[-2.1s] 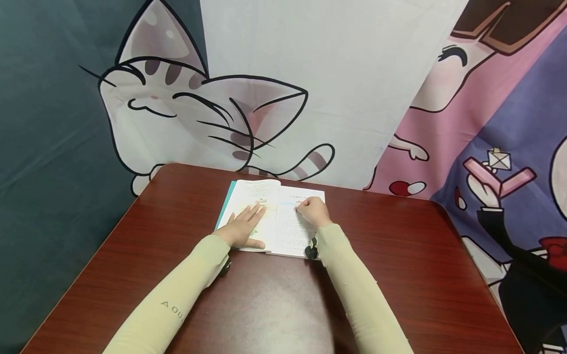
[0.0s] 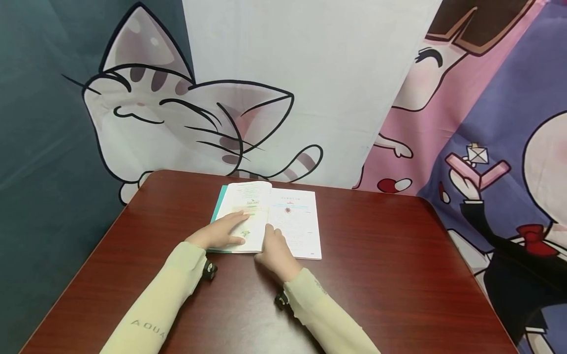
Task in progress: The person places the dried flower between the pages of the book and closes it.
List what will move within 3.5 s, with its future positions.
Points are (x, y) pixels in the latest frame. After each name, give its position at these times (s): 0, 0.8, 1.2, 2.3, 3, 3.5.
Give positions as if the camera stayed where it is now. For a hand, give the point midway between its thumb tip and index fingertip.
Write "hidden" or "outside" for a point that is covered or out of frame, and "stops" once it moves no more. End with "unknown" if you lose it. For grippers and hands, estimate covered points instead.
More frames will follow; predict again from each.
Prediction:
paperback book with teal illustrated cover: (268, 220) (268, 216) (269, 212) (290, 216) (292, 223) (291, 223)
left hand: (245, 228) (221, 204) (234, 202) (283, 224) (288, 239) (287, 240)
right hand: (260, 244) (261, 239) (260, 234) (306, 196) (309, 224) (306, 228)

